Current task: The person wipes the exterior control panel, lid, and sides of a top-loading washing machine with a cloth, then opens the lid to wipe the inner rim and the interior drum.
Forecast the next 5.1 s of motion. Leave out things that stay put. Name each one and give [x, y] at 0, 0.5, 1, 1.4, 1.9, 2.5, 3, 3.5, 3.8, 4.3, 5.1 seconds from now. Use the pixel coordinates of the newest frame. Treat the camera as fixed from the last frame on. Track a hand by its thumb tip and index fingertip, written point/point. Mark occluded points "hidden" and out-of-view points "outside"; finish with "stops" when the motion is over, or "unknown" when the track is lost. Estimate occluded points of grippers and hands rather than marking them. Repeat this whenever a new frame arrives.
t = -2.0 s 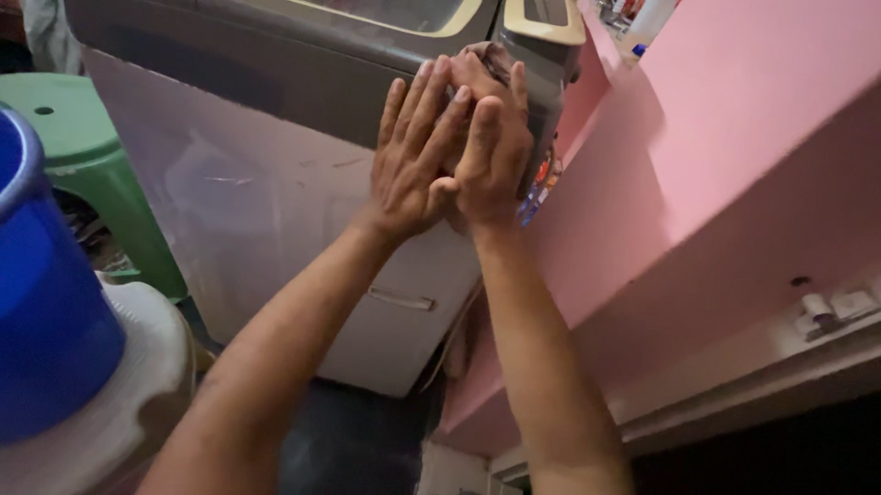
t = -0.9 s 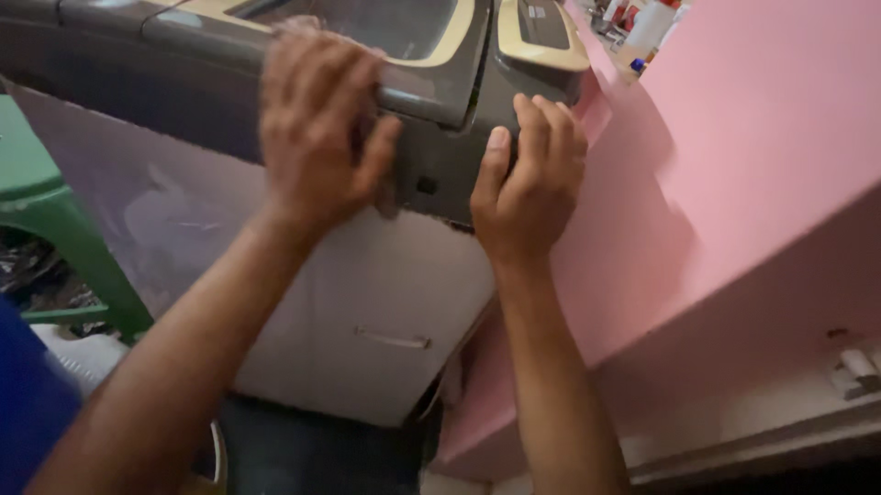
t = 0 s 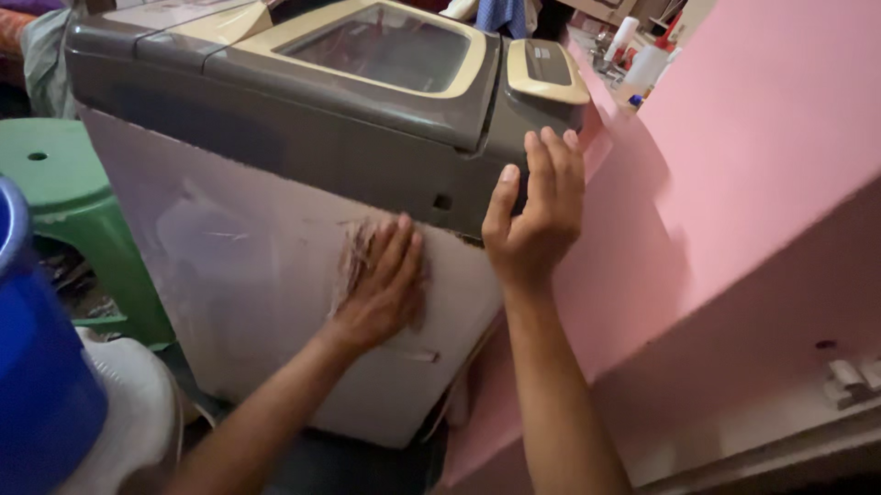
pinkish-brown cloth rag: [366, 261] [361, 224] [363, 246] [371, 152] [372, 164] [386, 134] [383, 111] [415, 213] [406, 188] [469, 185] [481, 182]
left hand: [412, 279]/[414, 237] [420, 234]/[406, 187] [421, 264]/[410, 213] [451, 189]/[443, 120] [438, 186]/[437, 134] [455, 154]/[457, 99] [454, 138]/[460, 93] [477, 276]/[464, 194] [462, 236]/[427, 136] [464, 161]/[448, 91] [431, 131]/[435, 83]
right hand: [515, 169]/[532, 137] [451, 257]/[492, 215] [446, 276]/[487, 241] [445, 275]/[483, 242] [444, 276]/[480, 245] [442, 272]/[481, 241] [444, 272]/[480, 238] [438, 249]/[485, 227] [438, 194]/[447, 145] [474, 190]/[534, 96] [514, 121]/[523, 107]

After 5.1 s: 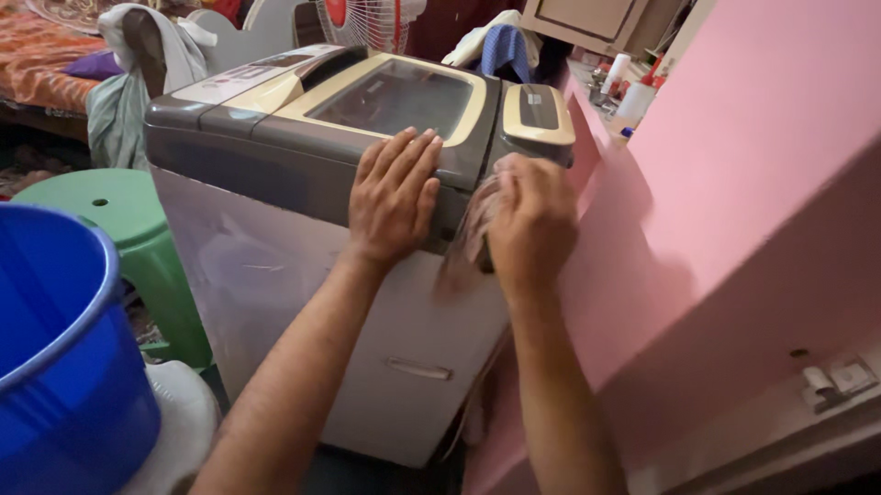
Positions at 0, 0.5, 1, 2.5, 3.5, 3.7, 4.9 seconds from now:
pinkish-brown cloth rag: [476, 220] [465, 213] [519, 220] [494, 220] [501, 257] [521, 223] [499, 314]
left hand: [432, 178]/[435, 138] [434, 180]/[435, 142] [436, 184]/[435, 153] [443, 182]/[442, 152] [439, 185]/[439, 155] stops
right hand: [502, 168]/[509, 156] [459, 185]/[463, 160] [519, 141]/[519, 141] [500, 149]/[504, 146] [470, 292]/[503, 253] [494, 249]/[534, 210] [480, 317]/[538, 295]

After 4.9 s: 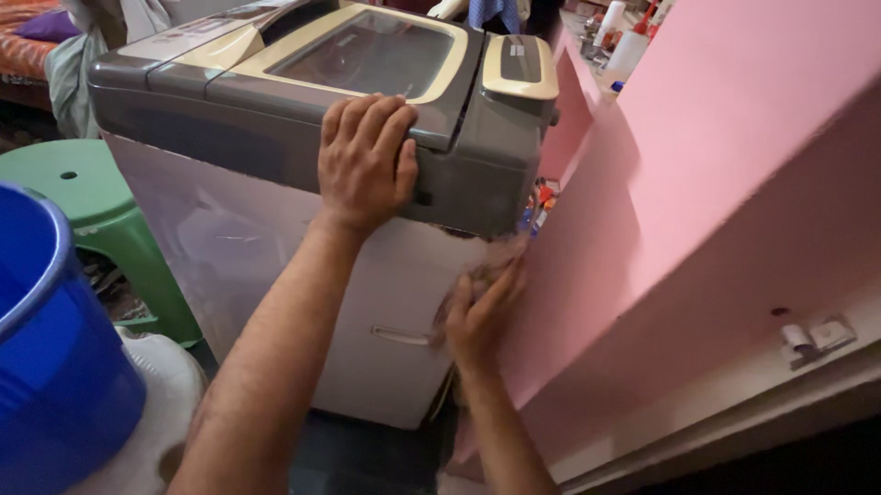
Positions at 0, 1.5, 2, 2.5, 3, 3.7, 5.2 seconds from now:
pinkish-brown cloth rag: [482, 275] [475, 106] [458, 84] [469, 62] [455, 43] [460, 37] [449, 77]
left hand: [411, 142]/[409, 110] [422, 104]/[401, 111] [433, 97]/[403, 56] [421, 94]/[389, 64] [410, 88]/[384, 65] [414, 78]/[390, 58] [414, 86]/[392, 69]
right hand: [463, 278]/[521, 254] [461, 118]/[469, 93] [449, 104]/[454, 66] [448, 97]/[461, 52] [434, 61]/[448, 32] [437, 51]/[449, 30] [434, 102]/[441, 63]

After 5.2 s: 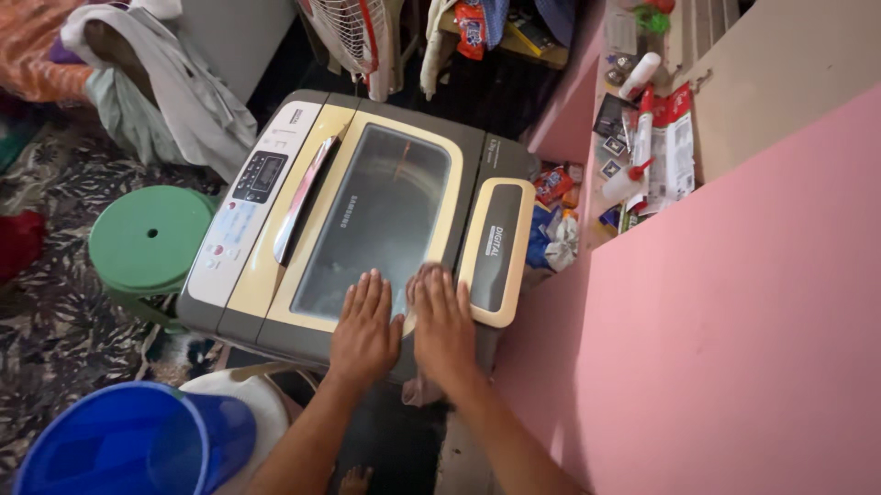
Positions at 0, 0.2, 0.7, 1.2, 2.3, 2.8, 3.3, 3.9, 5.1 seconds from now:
pinkish-brown cloth rag: [428, 286] [439, 261] [442, 243] [435, 263] [432, 259] [418, 300] [486, 180] [484, 283] [490, 173]
left hand: [399, 313]/[384, 279] [401, 318]/[386, 283] [403, 327]/[386, 290] [400, 323]/[386, 287] [400, 319]/[385, 285] [398, 321]/[387, 286] [399, 316]/[384, 283] [410, 321]/[386, 279] [424, 326]/[397, 278]
right hand: [415, 313]/[422, 276] [437, 256]/[443, 219] [434, 241]/[444, 209] [412, 278]/[433, 243] [434, 271]/[439, 244] [422, 318]/[426, 292] [505, 187]/[503, 168] [475, 309]/[501, 281] [503, 166]/[513, 158]

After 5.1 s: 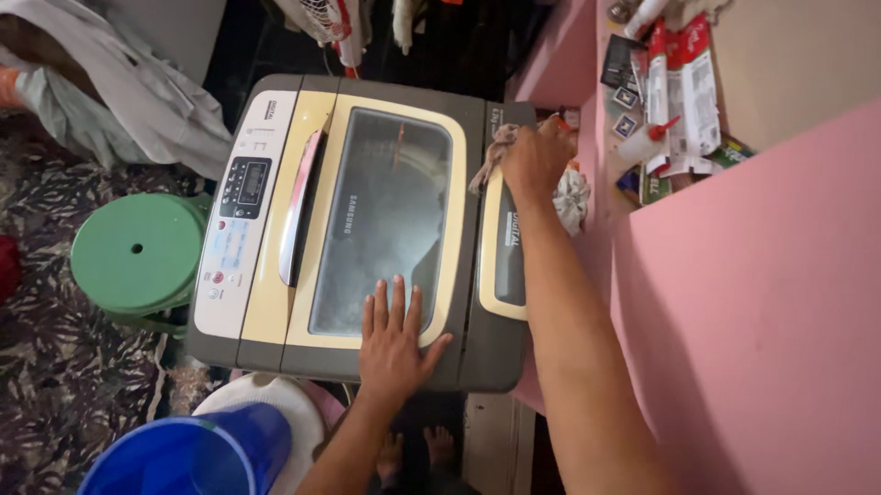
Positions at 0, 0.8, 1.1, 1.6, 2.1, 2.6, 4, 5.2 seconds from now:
pinkish-brown cloth rag: [498, 148] [473, 140] [458, 188] [446, 262] [459, 260] [472, 163] [429, 241] [395, 237]
left hand: [447, 334]/[412, 286] [441, 328]/[414, 288] [440, 328]/[413, 287] [436, 329]/[411, 283] [479, 293]/[469, 251] [486, 181]/[486, 154] [438, 274]/[437, 236] [412, 261]/[405, 225]
right hand: [513, 139]/[523, 129] [459, 156]/[472, 124] [453, 211]/[435, 192] [426, 296]/[435, 254] [517, 278]/[530, 250] stops

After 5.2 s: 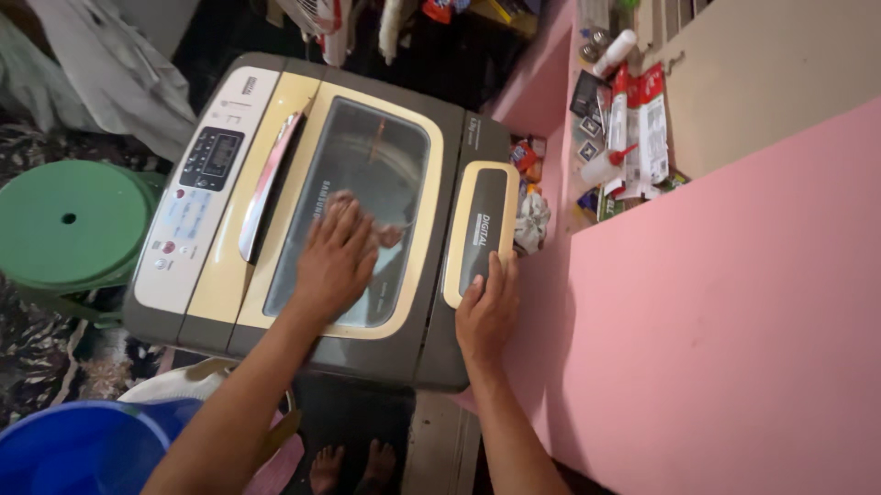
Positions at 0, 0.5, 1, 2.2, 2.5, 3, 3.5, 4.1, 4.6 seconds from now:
pinkish-brown cloth rag: [355, 227] [298, 257] [291, 259] [462, 383] [364, 402] [338, 292] [269, 302] [279, 158] [273, 129]
washing machine lid with glass window: [339, 209] [339, 209] [324, 206] [434, 182] [464, 184] [454, 200] stops
left hand: [371, 253]/[367, 216] [256, 254]/[219, 212] [238, 240]/[232, 218] [391, 215]/[385, 170] [463, 197]/[460, 173] [358, 208]/[350, 159] [227, 139]/[226, 138] [253, 139]/[245, 125] [278, 159]/[260, 122]
right hand: [480, 277]/[495, 252] [415, 288]/[417, 271] [298, 297]/[288, 255] [452, 366]/[469, 331] [373, 391]/[386, 361] [344, 319]/[351, 286] [265, 305]/[266, 283] [250, 178]/[279, 157] [263, 151]/[288, 132]

